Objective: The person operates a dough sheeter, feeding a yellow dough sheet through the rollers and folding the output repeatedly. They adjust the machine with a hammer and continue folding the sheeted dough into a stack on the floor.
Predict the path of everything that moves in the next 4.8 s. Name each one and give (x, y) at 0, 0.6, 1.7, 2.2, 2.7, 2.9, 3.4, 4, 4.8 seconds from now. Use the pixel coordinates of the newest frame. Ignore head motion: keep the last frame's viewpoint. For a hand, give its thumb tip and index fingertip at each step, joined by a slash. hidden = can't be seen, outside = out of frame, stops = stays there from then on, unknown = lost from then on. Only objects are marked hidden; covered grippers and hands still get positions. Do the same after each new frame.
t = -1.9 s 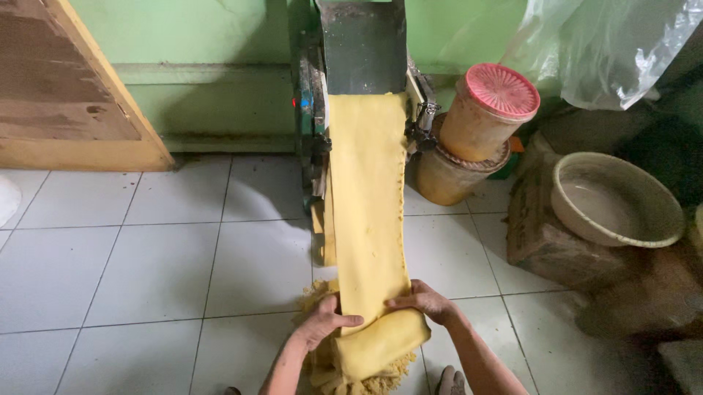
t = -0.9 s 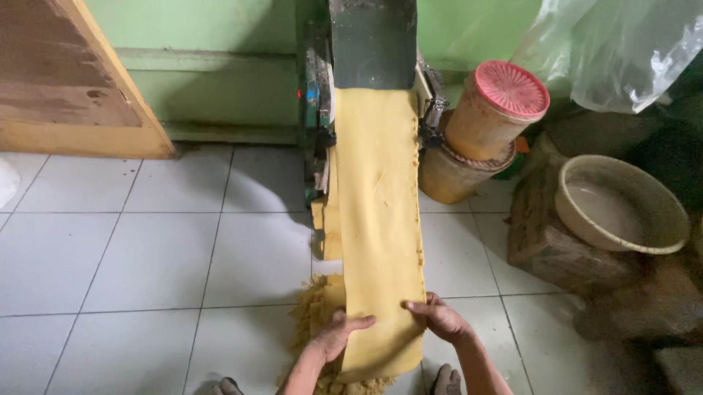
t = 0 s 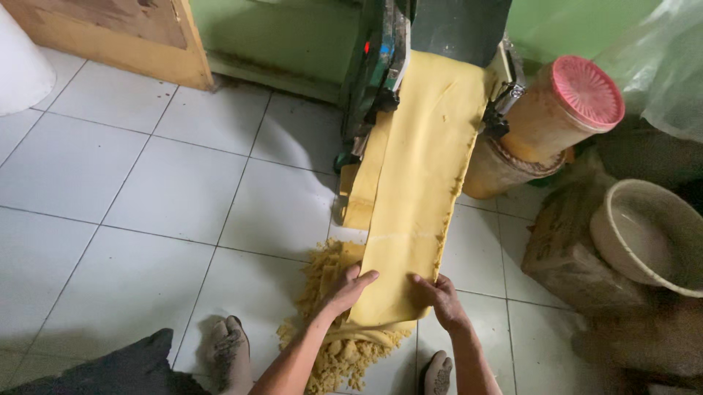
long yellow dough sheet: (417, 187) (412, 186) (409, 203) (407, 199) (405, 199) (408, 196) (414, 195) (408, 179) (412, 159)
left hand: (375, 277)/(377, 271) (362, 265)/(358, 261) (389, 82)/(392, 108) (384, 94)/(369, 91) (395, 100)/(384, 103) (383, 113)/(363, 97) (398, 95)/(379, 102) (378, 88)/(383, 103) (380, 229)/(355, 211)
right hand: (416, 278)/(410, 279) (410, 288)/(403, 283) (416, 262)/(408, 262) (413, 269)/(407, 267) (402, 290)/(396, 285) (401, 288)/(396, 284) (404, 274)/(399, 272) (397, 228)/(394, 231) (416, 198)/(409, 201)

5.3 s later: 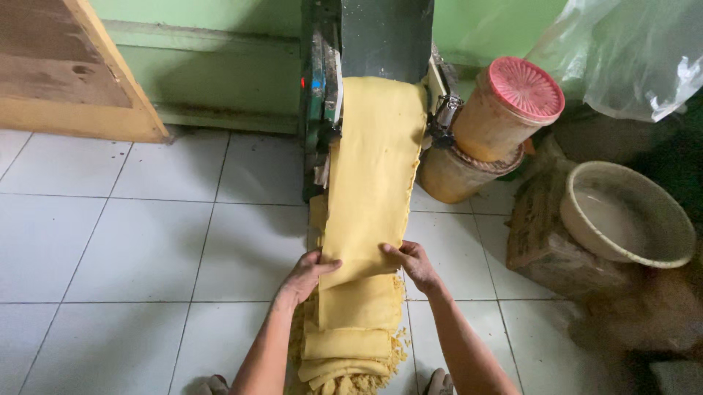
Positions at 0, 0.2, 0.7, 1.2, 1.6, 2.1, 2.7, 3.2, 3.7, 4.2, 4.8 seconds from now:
long yellow dough sheet: (372, 181) (375, 179) (387, 184) (380, 195) (380, 195) (374, 198) (385, 199) (381, 186) (378, 190) (382, 197) (375, 193)
left hand: (340, 264)/(339, 252) (353, 273)/(350, 252) (360, 279)/(362, 264) (349, 275)/(349, 270) (350, 267)/(350, 258) (348, 246)/(350, 240) (353, 305)/(357, 291) (350, 290)/(346, 273) (335, 278)/(326, 288) (342, 309)/(340, 300) (336, 289)/(337, 284)
right hand: (384, 247)/(379, 252) (386, 258)/(383, 246) (408, 273)/(397, 260) (379, 297)/(374, 293) (379, 287)/(372, 289) (375, 286)/(372, 282) (390, 298)/(380, 288) (374, 289)/(372, 283) (381, 275)/(372, 288) (371, 308)/(367, 315) (370, 309)/(369, 303)

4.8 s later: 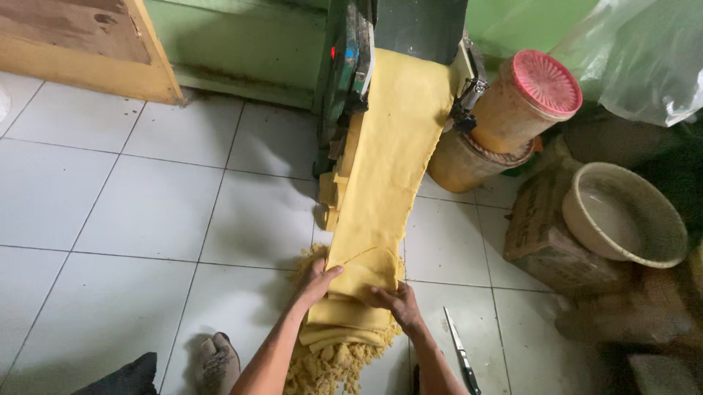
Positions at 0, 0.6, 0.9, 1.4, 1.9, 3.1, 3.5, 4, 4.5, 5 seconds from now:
long yellow dough sheet: (388, 176) (388, 174) (386, 178) (386, 167) (371, 225) (391, 172) (383, 168) (378, 171) (384, 170) (383, 179)
left hand: (341, 268)/(341, 264) (338, 274)/(333, 273) (340, 268)/(335, 269) (344, 272)/(338, 268) (342, 269)/(344, 258) (341, 271)/(341, 254) (341, 281)/(338, 261) (340, 272)/(336, 249) (351, 292)/(346, 259) (351, 278)/(352, 267)
right hand: (374, 290)/(373, 284) (374, 286)/(372, 281) (376, 279)/(375, 278) (380, 272)/(375, 269) (379, 269)/(376, 266) (378, 278)/(373, 271) (367, 276)/(363, 269) (372, 293)/(370, 283) (388, 288)/(380, 278) (389, 288)/(382, 286)

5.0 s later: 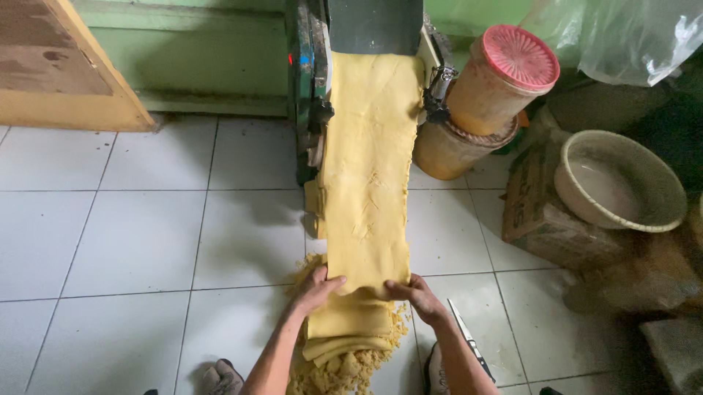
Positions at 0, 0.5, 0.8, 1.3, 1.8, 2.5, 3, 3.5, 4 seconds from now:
long yellow dough sheet: (368, 176) (368, 170) (373, 166) (368, 158) (368, 163) (371, 173) (372, 156) (371, 164) (372, 169)
left hand: (347, 280)/(348, 268) (349, 287)/(338, 266) (351, 283)/(342, 279) (348, 279)/(345, 262) (349, 284)/(344, 259) (349, 290)/(347, 267) (331, 257)/(322, 261) (336, 273)/(332, 263) (344, 298)/(340, 281)
right hand: (387, 284)/(380, 283) (378, 276)/(377, 273) (384, 279)/(380, 276) (375, 264)/(376, 259) (374, 277)/(373, 271) (386, 272)/(378, 269) (372, 253)/(373, 257) (382, 267)/(379, 264) (378, 297)/(371, 288)

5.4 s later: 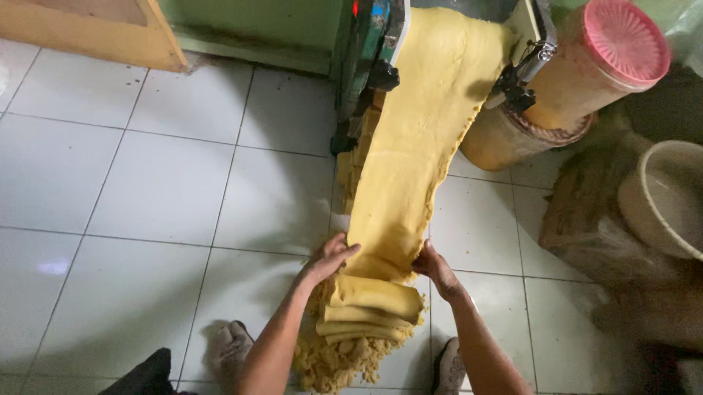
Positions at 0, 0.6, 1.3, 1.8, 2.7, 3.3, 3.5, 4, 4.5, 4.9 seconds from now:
long yellow dough sheet: (414, 143) (440, 140) (440, 140) (405, 141) (385, 136) (433, 170) (427, 165) (435, 162) (432, 174) (435, 179)
folded stack of yellow dough: (349, 173) (359, 177) (353, 216) (344, 234) (349, 235) stops
left hand: (355, 246)/(353, 240) (342, 152)/(352, 150) (340, 205)/(348, 204) (334, 274)/(323, 266) (346, 295)/(332, 283) (370, 296)/(356, 270) (363, 297)/(336, 271) (356, 284)/(355, 269) (365, 280)/(365, 251) (363, 294)/(364, 260)
right hand: (428, 243)/(408, 252) (431, 184)/(418, 185) (413, 233)/(401, 232) (428, 245)/(431, 224) (432, 203)/(439, 182) (422, 275)/(423, 266) (403, 297)/(408, 290) (403, 304)/(413, 273) (417, 292)/(409, 282) (428, 295)/(418, 275)

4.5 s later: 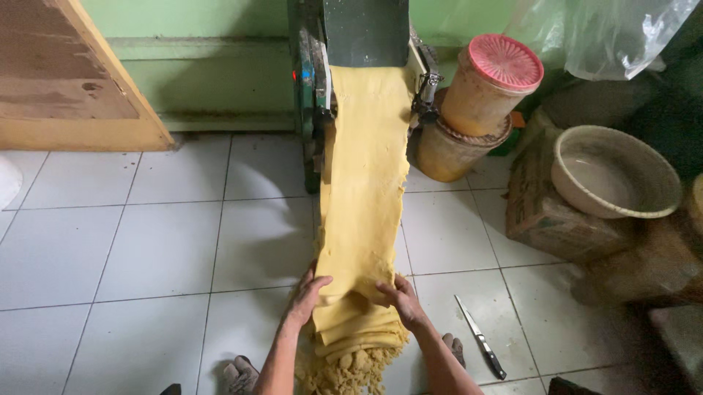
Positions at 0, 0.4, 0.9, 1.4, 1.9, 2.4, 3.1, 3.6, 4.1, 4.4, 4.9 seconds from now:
left hand: (330, 278)/(330, 257) (330, 289)/(330, 265) (331, 284)/(330, 276) (344, 282)/(333, 266) (349, 298)/(342, 281) (339, 301)/(334, 288) (344, 305)/(339, 292) (334, 300)/(334, 290) (341, 311)/(343, 302) (336, 306)/(321, 300) (346, 314)/(337, 303)
right hand: (379, 283)/(373, 279) (384, 279)/(376, 269) (376, 279)/(373, 279) (387, 258)/(377, 262) (382, 273)/(381, 276) (381, 273)/(380, 272) (380, 277)/(376, 280) (376, 284)/(373, 288) (377, 296)/(377, 297) (375, 295)/(373, 288) (381, 291)/(376, 291)

